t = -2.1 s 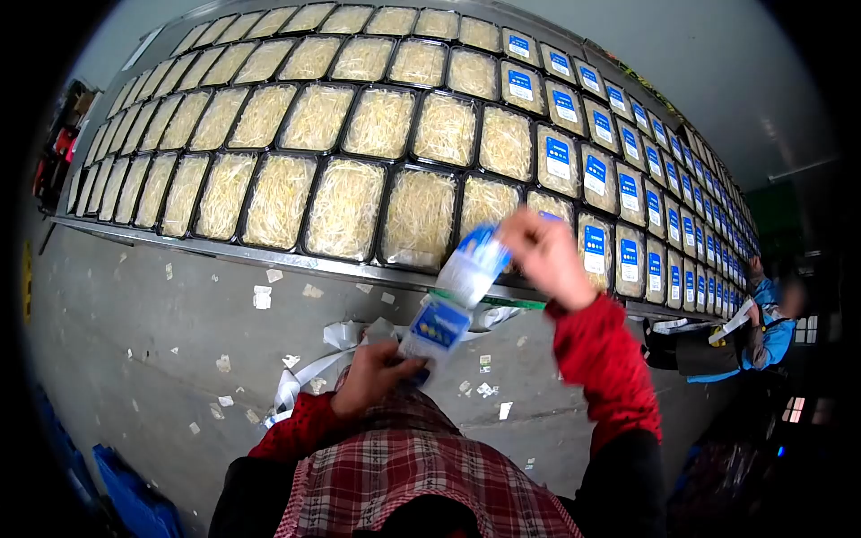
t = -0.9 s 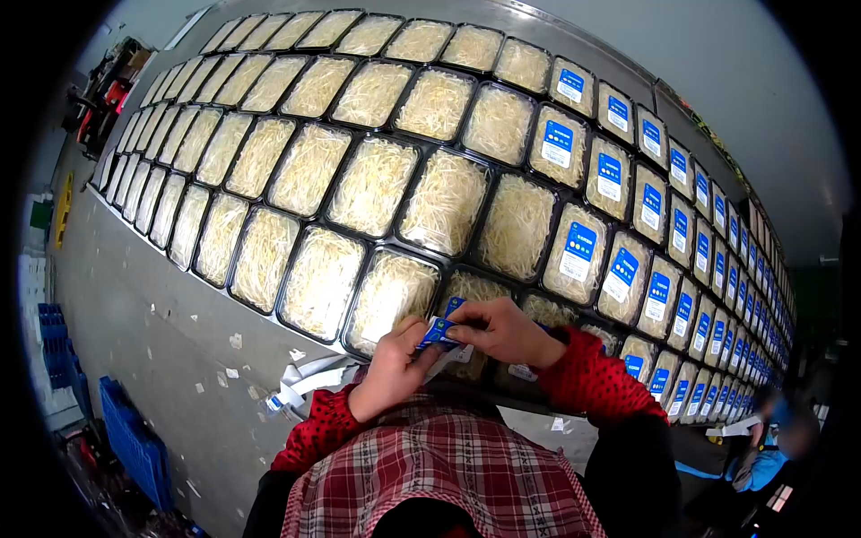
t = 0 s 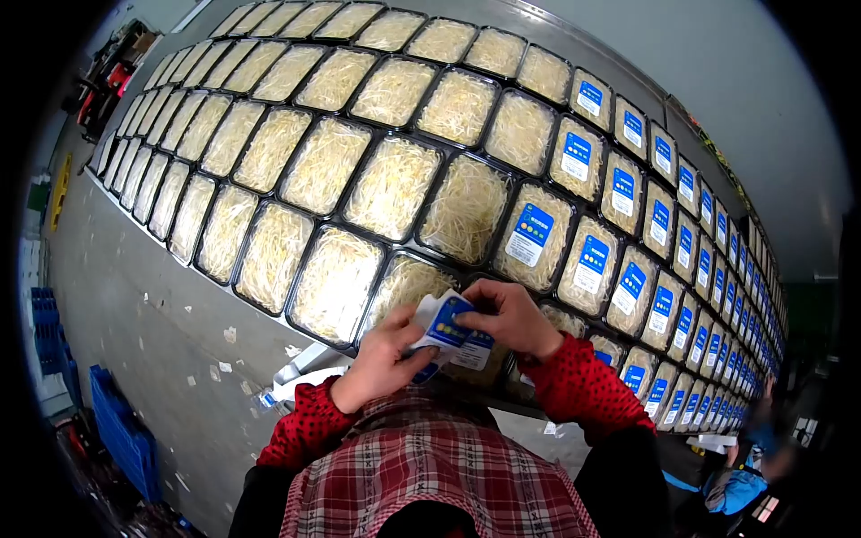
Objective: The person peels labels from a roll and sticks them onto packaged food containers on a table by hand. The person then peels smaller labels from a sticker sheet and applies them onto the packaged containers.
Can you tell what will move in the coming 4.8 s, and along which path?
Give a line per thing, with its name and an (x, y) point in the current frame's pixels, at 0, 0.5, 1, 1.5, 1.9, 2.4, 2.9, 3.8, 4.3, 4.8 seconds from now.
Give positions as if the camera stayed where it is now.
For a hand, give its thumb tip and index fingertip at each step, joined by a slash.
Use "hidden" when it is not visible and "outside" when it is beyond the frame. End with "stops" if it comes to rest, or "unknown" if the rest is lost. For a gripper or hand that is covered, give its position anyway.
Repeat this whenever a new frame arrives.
strip of blue and white labels: (437, 330) (401, 352) (370, 366) (342, 386) (299, 385) (282, 370) (278, 337) (275, 291) (247, 283) (238, 296)
blue and white label: (451, 321) (463, 205) stops
blue and white label: hidden hidden (384, 362) (396, 314) (397, 324) stops
blue and white label: hidden hidden hidden hidden (310, 380) (321, 289) stops
blue and white label: hidden hidden hidden hidden hidden hidden (318, 333) (390, 185) stops
blue and white label: hidden hidden hidden hidden hidden hidden hidden (288, 289) (311, 160) (320, 158)
left hand: (430, 345)/(431, 333) (400, 356)/(403, 344) (367, 377)/(366, 360) (330, 405)/(332, 394) (300, 400)/(296, 382) (277, 385)/(279, 381) (280, 357)/(280, 342) (269, 297)/(268, 277) (239, 294)/(243, 288) (239, 320)/(240, 303)
right hand: (458, 320)/(458, 306) (462, 196)/(475, 176) (382, 375)/(383, 358) (397, 320)/(399, 288) (308, 383)/(309, 368) (326, 284)/(332, 259) (282, 340)/(285, 323) (290, 285)/(289, 270) (311, 158)/(329, 134) (234, 300)/(238, 286)

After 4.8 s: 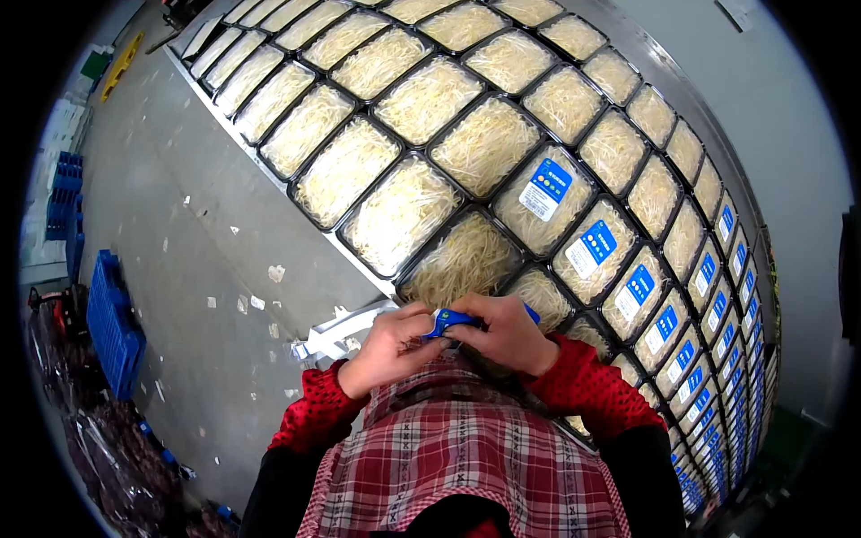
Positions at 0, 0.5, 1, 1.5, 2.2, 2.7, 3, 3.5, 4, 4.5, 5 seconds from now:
strip of blue and white labels: (449, 324) (427, 333) (526, 298) (568, 227) (600, 261) (627, 263) (625, 286) (633, 271) (643, 275) (662, 227) (629, 237)
blue and white label: (455, 321) (452, 261) (451, 261) (451, 261) (451, 261) (451, 261) (451, 261) hidden hidden hidden hidden
blue and white label: hidden hidden (529, 285) (613, 142) stops
blue and white label: hidden hidden hidden hidden hidden (638, 261) (709, 239) (687, 234) stops
blue and white label: hidden hidden hidden hidden hidden hidden hidden (655, 252) (667, 254) (705, 183) (709, 183)
left hand: (437, 349)/(447, 331) (412, 353)/(412, 345) (523, 308)/(518, 300) (565, 230)/(570, 216) (606, 260)/(596, 256) (632, 265)/(634, 256) (626, 292)/(617, 287) (646, 263)/(653, 251) (662, 259)/(651, 250) (664, 222)/(666, 216) (656, 218)/(650, 207)
right hand: (451, 333)/(454, 314) (467, 261)/(486, 234) (565, 277)/(566, 269) (613, 161)/(625, 144) (664, 184)/(676, 174) (637, 271)/(641, 254) (716, 234)/(719, 229) (663, 261)/(663, 244) (671, 259)/(673, 254) (705, 181)/(716, 174) (661, 219)/(660, 208)

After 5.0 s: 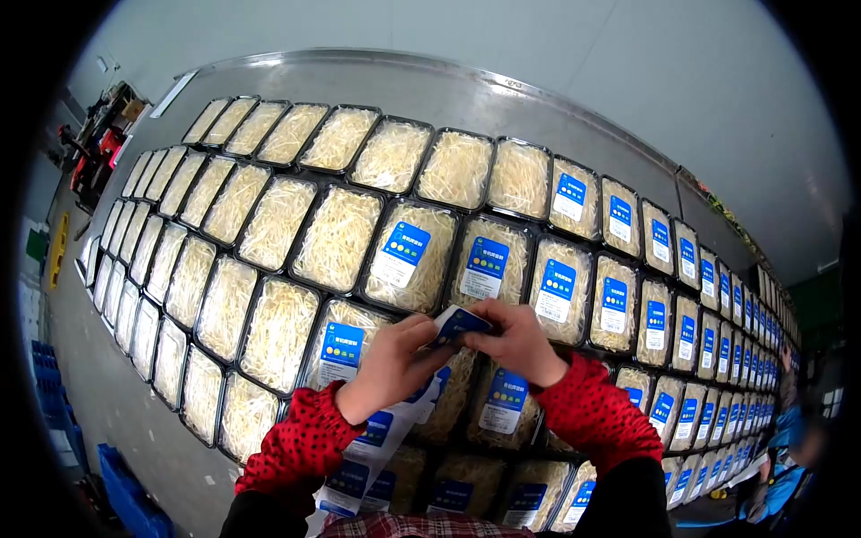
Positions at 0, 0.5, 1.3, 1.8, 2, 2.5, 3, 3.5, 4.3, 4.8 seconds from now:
strip of blue and white labels: (414, 393) (416, 358) (378, 363) (346, 365) (332, 385) (318, 364) (303, 384) (288, 433) (302, 434) (169, 505)
blue and white label: (461, 323) (516, 175) (513, 178) (513, 178) (513, 178) (513, 178) (513, 178) (513, 178) (513, 178) hidden
blue and white label: hidden hidden (430, 234) (449, 169) stops
blue and white label: hidden hidden hidden (374, 309) (362, 328) (382, 136) (387, 150) stops
blue and white label: hidden hidden hidden hidden hidden hidden (326, 326) (324, 282) (325, 229) (290, 273)
left hand: (446, 347)/(434, 338) (412, 348)/(409, 339) (389, 356)/(383, 352) (347, 360)/(347, 337) (334, 355)/(329, 343) (321, 358)/(321, 354) (300, 361)/(298, 355) (290, 409)/(284, 403) (303, 440)/(306, 433) (157, 499)/(158, 491)
right hand: (465, 335)/(463, 318) (512, 170)/(523, 151) (444, 217)/(448, 210) (382, 288)/(379, 270) (358, 328)/(358, 312) (374, 132)/(386, 113) (322, 323)/(322, 307) (274, 288)/(285, 282) (323, 233)/(340, 201) (412, 515)/(409, 511)

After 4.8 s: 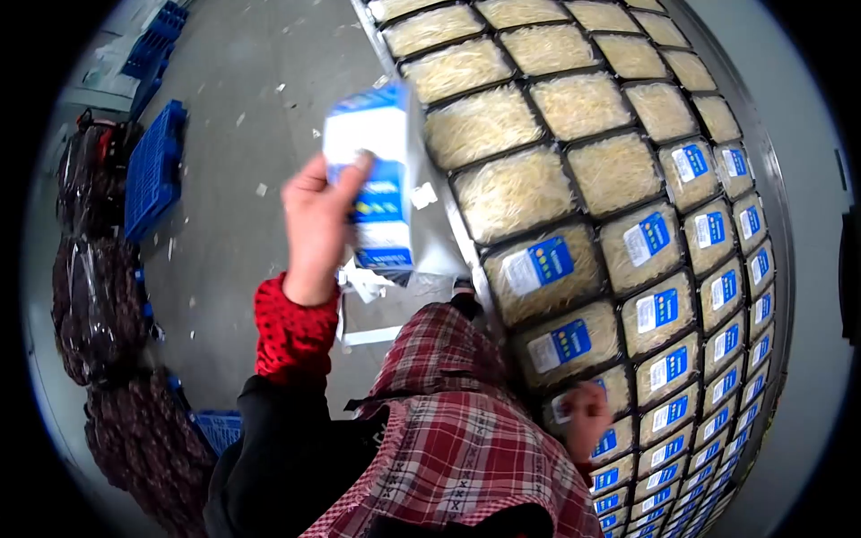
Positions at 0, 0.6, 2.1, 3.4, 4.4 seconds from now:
strip of blue and white labels: (370, 182) (265, 404) (225, 262) (255, 182) (357, 79)
left hand: (363, 159)/(370, 153) (245, 412)/(244, 384) (210, 271)/(215, 255) (246, 185)/(253, 186) (340, 88)/(352, 87)
right hand: (578, 391)/(580, 386) (509, 391)/(537, 386) (507, 347)/(544, 348) unknown

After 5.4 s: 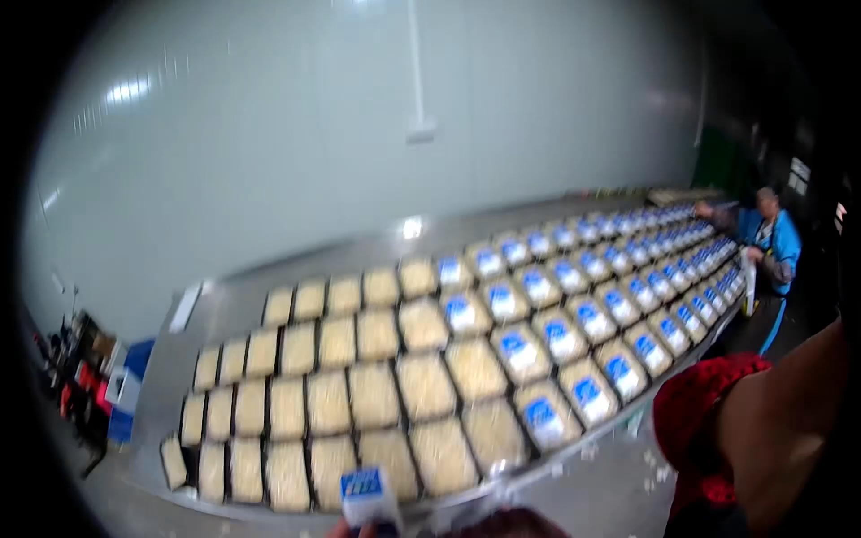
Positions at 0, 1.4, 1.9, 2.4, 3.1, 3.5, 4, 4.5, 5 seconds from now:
strip of blue and white labels: (367, 498) (449, 508) (447, 504) (447, 458) (448, 414) (441, 418) (422, 405) (435, 456) (428, 452)
blue and white label: hidden hidden (454, 497) (467, 351) (465, 368) stops
blue and white label: hidden hidden hidden hidden (454, 413) (415, 309) (416, 324) stops
blue and white label: hidden hidden hidden hidden hidden hidden (429, 402) (412, 373) (413, 382)
left hand: (366, 520)/(346, 497) (448, 526)/(450, 516) (444, 519)/(438, 512) (447, 464)/(449, 465) (449, 421)/(441, 417) (442, 427)/(438, 428) (426, 416)/(423, 410) (437, 460)/(436, 471) (434, 467)/(425, 460)
right hand: (670, 472)/(751, 382) (483, 440)/(484, 421) (456, 500)/(449, 489) (466, 344)/(468, 332) (454, 405)/(447, 399) (411, 305)/(410, 293) (429, 392)/(422, 386) (408, 366)/(407, 355) (433, 441)/(425, 432)

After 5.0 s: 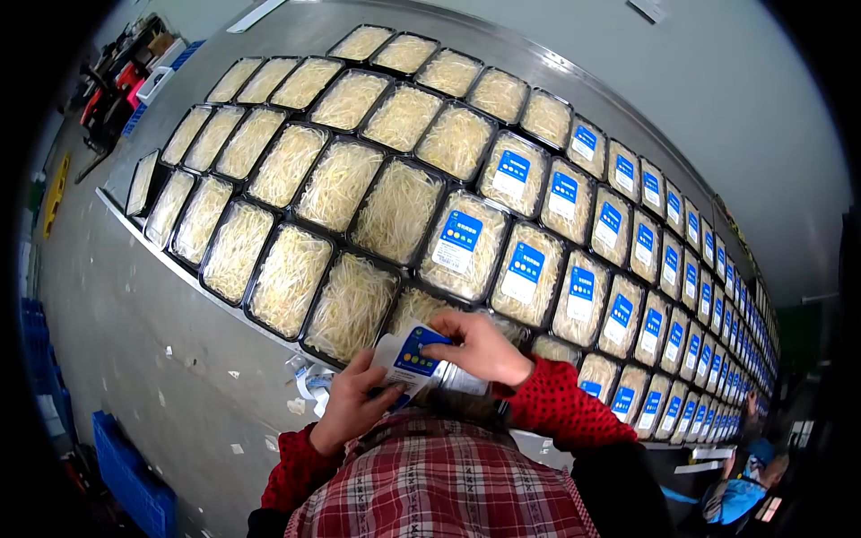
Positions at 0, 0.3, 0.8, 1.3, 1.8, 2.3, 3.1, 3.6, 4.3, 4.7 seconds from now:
strip of blue and white labels: (408, 363) (379, 418) (333, 408) (290, 417) (257, 398) (221, 374) (250, 327) (272, 317) (296, 236) (300, 256)
blue and white label: (418, 354) (389, 405) (400, 349) (399, 338) (399, 338) (399, 338) hidden hidden hidden hidden
blue and white label: hidden hidden hidden (292, 398) (318, 320) (322, 315) (328, 305) (328, 305) hidden hidden
blue and white label: hidden hidden hidden hidden hidden (228, 338) (284, 276) (284, 276) hidden hidden
blue and white label: hidden hidden hidden hidden hidden hidden (261, 325) (353, 186) (393, 205) (393, 205)
left hand: (401, 385)/(398, 370) (375, 427)/(372, 415) (319, 423)/(317, 420) (297, 429)/(300, 419) (247, 416)/(246, 407) (228, 397)/(232, 394) (253, 356)/(253, 339) (262, 336)/(263, 337) (269, 264)/(283, 249) (299, 261)/(300, 259)
right hand: (425, 356)/(424, 332) (397, 400)/(402, 389) (401, 347)/(417, 308) (296, 388)/(300, 380) (305, 349)/(319, 313) (229, 317)/(237, 316) (244, 339)/(250, 316) (364, 163)/(375, 160) (312, 255)/(331, 233) (308, 243)/(316, 231)

